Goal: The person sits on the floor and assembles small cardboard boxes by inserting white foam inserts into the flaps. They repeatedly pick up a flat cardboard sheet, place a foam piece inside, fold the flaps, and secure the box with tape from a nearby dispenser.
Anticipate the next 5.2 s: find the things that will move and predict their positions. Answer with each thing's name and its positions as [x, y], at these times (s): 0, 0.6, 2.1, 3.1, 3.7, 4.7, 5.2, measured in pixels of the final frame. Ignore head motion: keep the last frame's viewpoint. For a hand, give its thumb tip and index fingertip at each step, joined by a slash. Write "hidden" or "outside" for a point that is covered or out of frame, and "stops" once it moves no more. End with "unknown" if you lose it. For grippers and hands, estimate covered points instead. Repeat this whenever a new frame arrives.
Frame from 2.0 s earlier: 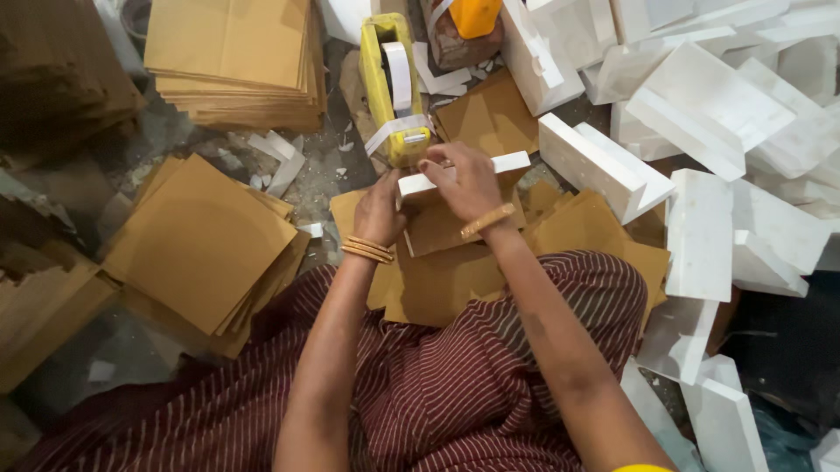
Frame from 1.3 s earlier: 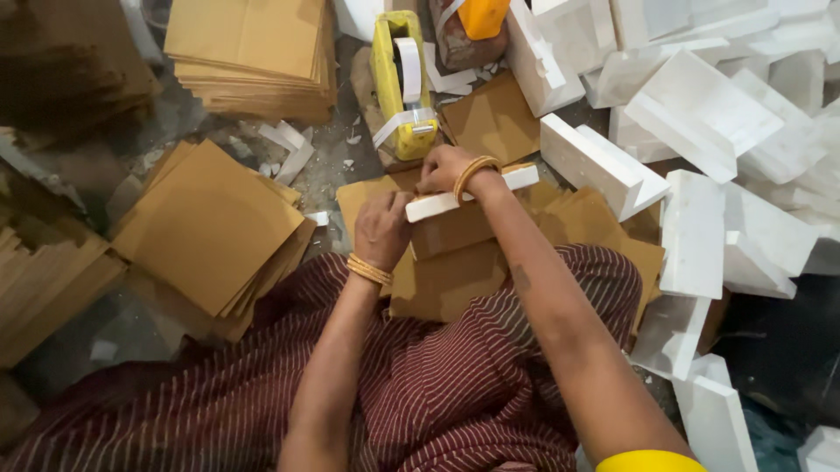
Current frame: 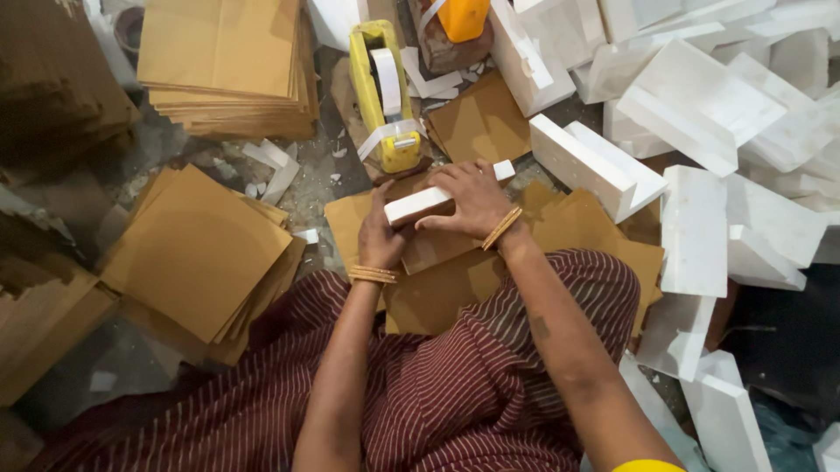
white foam corner covered with cardboard: [446, 210] [458, 161] hidden hidden hidden hidden hidden
white L-shaped foam corner: [596, 165] [596, 165] [399, 208] [648, 121] [451, 147] [396, 223] [403, 225]
small creased brown cardboard sheet: hidden hidden [386, 276] [471, 174] [523, 170] stops
creased brown cardboard sheet: hidden hidden hidden [417, 254] [411, 251] [393, 280] [398, 291]
left hand: [419, 223]/[391, 179] [397, 249]/[385, 243] [336, 232]/[332, 226] [412, 210]/[408, 191] [361, 216]/[355, 190] [370, 221]/[368, 209] [387, 220]/[374, 195]
right hand: [424, 228]/[430, 186] [492, 179]/[501, 164] [422, 253]/[428, 233] [638, 162]/[672, 146] [477, 215]/[492, 199] [403, 291]/[382, 242] [519, 153]/[550, 118]

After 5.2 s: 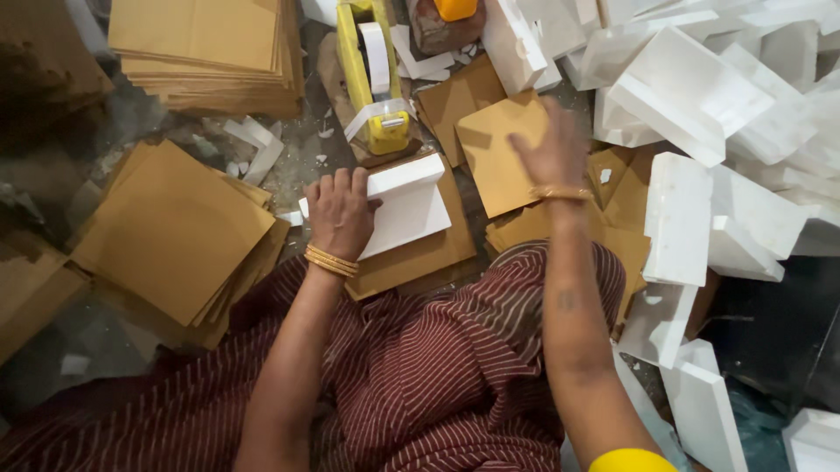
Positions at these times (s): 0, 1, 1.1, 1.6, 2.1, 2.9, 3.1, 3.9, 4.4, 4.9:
white L-shaped foam corner: [394, 206] [371, 247] [373, 245] [408, 173] [412, 170] [393, 178] [396, 181] [389, 190] [387, 185] [377, 184]
small creased brown cardboard sheet: [512, 155] [392, 196] [392, 199] [384, 236] [383, 235] [381, 225] [383, 224] [397, 225] [394, 220] [389, 214]
left hand: [377, 202]/[364, 175] [370, 199]/[365, 177] [367, 201]/[366, 178] [361, 189]/[371, 170] [361, 191]/[372, 169] [368, 197]/[374, 174] [372, 190]/[373, 176] [383, 206]/[371, 181] [375, 201]/[369, 175] [378, 196]/[363, 168]
right hand: [512, 139]/[544, 105] [432, 242]/[403, 199] [432, 242]/[404, 196] [427, 258]/[398, 236] [417, 259]/[391, 237] [412, 248]/[382, 224] [412, 244]/[381, 219] [464, 187]/[465, 162] [418, 196]/[430, 146] [415, 193]/[413, 152]

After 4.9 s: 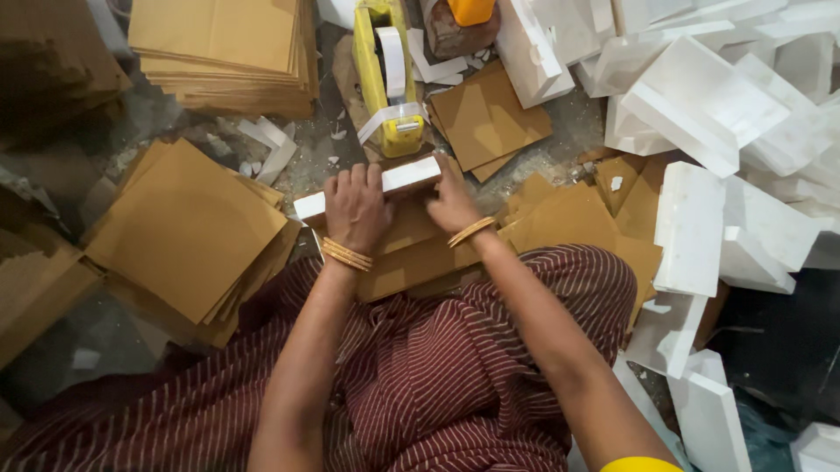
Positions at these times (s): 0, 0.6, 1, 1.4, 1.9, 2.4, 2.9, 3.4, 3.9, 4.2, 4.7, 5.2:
white L-shaped foam corner: [390, 186] [390, 182] [388, 186] [388, 179] [391, 182] [399, 206] [401, 205] [432, 178] [439, 176] [440, 177] [457, 170] [459, 165]
small creased brown cardboard sheet: [404, 216] [404, 215] [403, 220] [406, 214] [410, 216] [411, 235] [413, 236] [433, 211] [440, 208] [441, 210] [458, 194] [462, 189]
creased brown cardboard sheet: [409, 260] [409, 260] [409, 260] [409, 260] [409, 260] [382, 193] [398, 204] hidden hidden hidden hidden hidden
left hand: [391, 197]/[376, 170] [388, 191]/[378, 169] [394, 193]/[377, 163] [386, 198]/[378, 161] [380, 197]/[380, 164] [388, 215]/[393, 184] [398, 212]/[399, 186] [365, 197]/[374, 171] [382, 190]/[394, 165] [389, 195]/[399, 167] [407, 191]/[400, 165] [397, 190]/[400, 160]
right hand: [427, 195]/[426, 155] [423, 137]/[422, 141] [422, 194]/[419, 199] [430, 185]/[443, 182] [419, 149]/[423, 160] [430, 180]/[418, 170] [451, 164]/[446, 157] [498, 162]/[484, 128] [414, 116]/[420, 110] [418, 127]/[420, 131] [416, 196]/[414, 192] [426, 194]/[423, 191]

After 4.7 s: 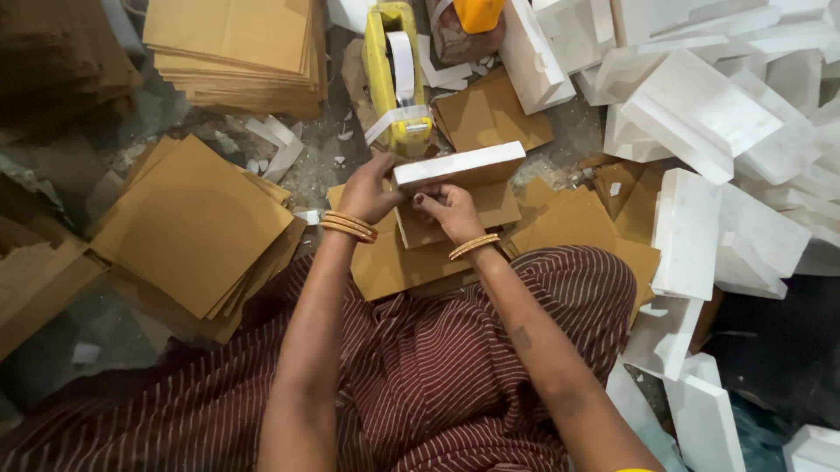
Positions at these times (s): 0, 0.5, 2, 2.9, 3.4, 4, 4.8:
white L-shaped foam corner: [459, 173] [461, 169] [460, 176] [465, 205] [462, 189] [388, 192] [389, 185]
small creased brown cardboard sheet: [459, 197] [463, 192] [447, 208] [453, 229] [447, 220] [406, 220] [408, 213]
creased brown cardboard sheet: hidden hidden hidden [438, 191] [464, 172] hidden hidden
left hand: [409, 193]/[403, 167] [400, 192]/[403, 162] [409, 198]/[397, 164] [400, 209]/[407, 195] [415, 211]/[373, 168] [371, 194]/[381, 164] [389, 192]/[380, 166]
right hand: [418, 198]/[416, 194] [427, 197]/[425, 194] [412, 146]/[418, 158] [427, 173]/[445, 146] [454, 213]/[456, 166] [443, 264]/[452, 248] [434, 150]/[431, 157]

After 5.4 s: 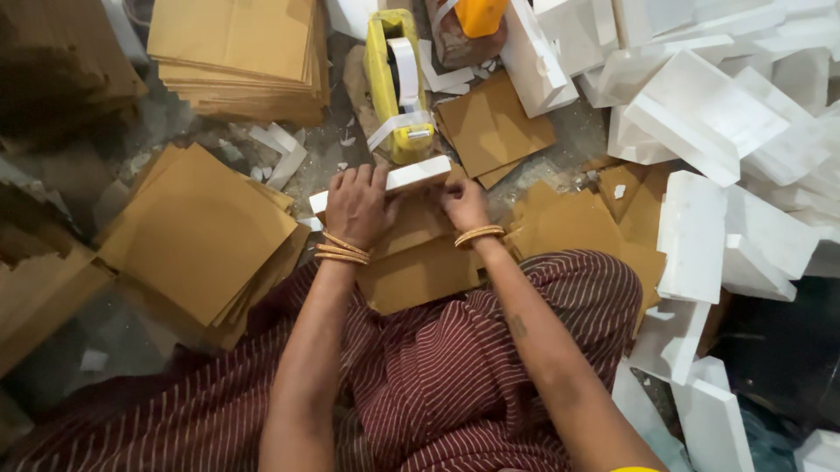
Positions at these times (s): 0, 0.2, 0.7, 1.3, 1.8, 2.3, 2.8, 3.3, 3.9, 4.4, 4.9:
white L-shaped foam corner: [394, 187] [393, 189] [395, 193] [409, 230] [425, 195] [447, 174] [462, 170] [461, 171] [464, 176] [469, 187] [470, 201]
small creased brown cardboard sheet: [412, 218] [412, 219] [417, 222] [427, 255] [430, 223] [442, 206] [466, 197] [471, 197] [447, 212] [449, 220] [454, 231]
left hand: [400, 199]/[385, 168] [393, 200]/[385, 168] [385, 203]/[390, 170] [409, 235]/[416, 215] [397, 205]/[397, 179] [389, 192]/[389, 169] [404, 186]/[401, 163] [427, 188]/[408, 162] [411, 200]/[407, 160] [415, 208]/[410, 174] [407, 214]/[413, 191]
right hand: [437, 195]/[440, 196] [447, 191]/[453, 177] [425, 153]/[421, 163] [451, 200]/[455, 177] [470, 204]/[462, 174] [427, 117]/[428, 119] [424, 201]/[420, 198] [426, 204]/[422, 203] [423, 165]/[433, 166] [420, 161]/[434, 167] [420, 186]/[429, 184]

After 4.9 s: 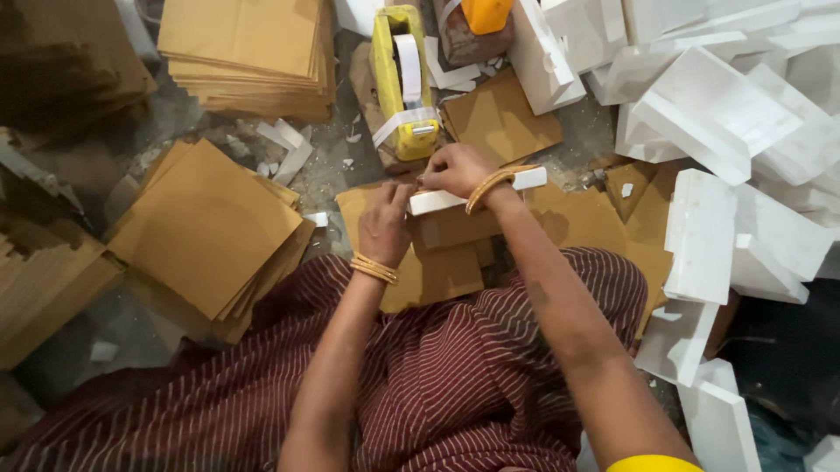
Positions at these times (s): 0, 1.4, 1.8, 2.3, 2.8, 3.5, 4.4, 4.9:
white L-shaped foam corner: [472, 195] [460, 198] [486, 155] hidden hidden hidden hidden hidden
white L-shaped foam corner: [546, 58] [546, 58] [546, 58] [546, 58] [536, 42] [561, 75] [400, 249] [395, 211]
small creased brown cardboard sheet: [457, 226] [456, 231] [479, 184] hidden hidden hidden hidden hidden
creased brown cardboard sheet: [420, 265] [420, 265] [420, 265] [420, 265] [420, 265] [406, 242] [405, 198] [414, 264]
left hand: [409, 209]/[414, 185] [436, 218]/[406, 176] [396, 219]/[383, 193] [406, 248]/[392, 206] [404, 244]/[394, 197] [389, 227]/[369, 191] [374, 194]/[373, 185] [390, 200]/[394, 181]
right hand: [422, 180]/[431, 178] [463, 212]/[453, 172] [525, 182]/[532, 153] [300, 387]/[280, 340] [519, 87]/[548, 50] [589, 135]/[595, 117] [437, 270]/[419, 237] [408, 241]/[402, 208]

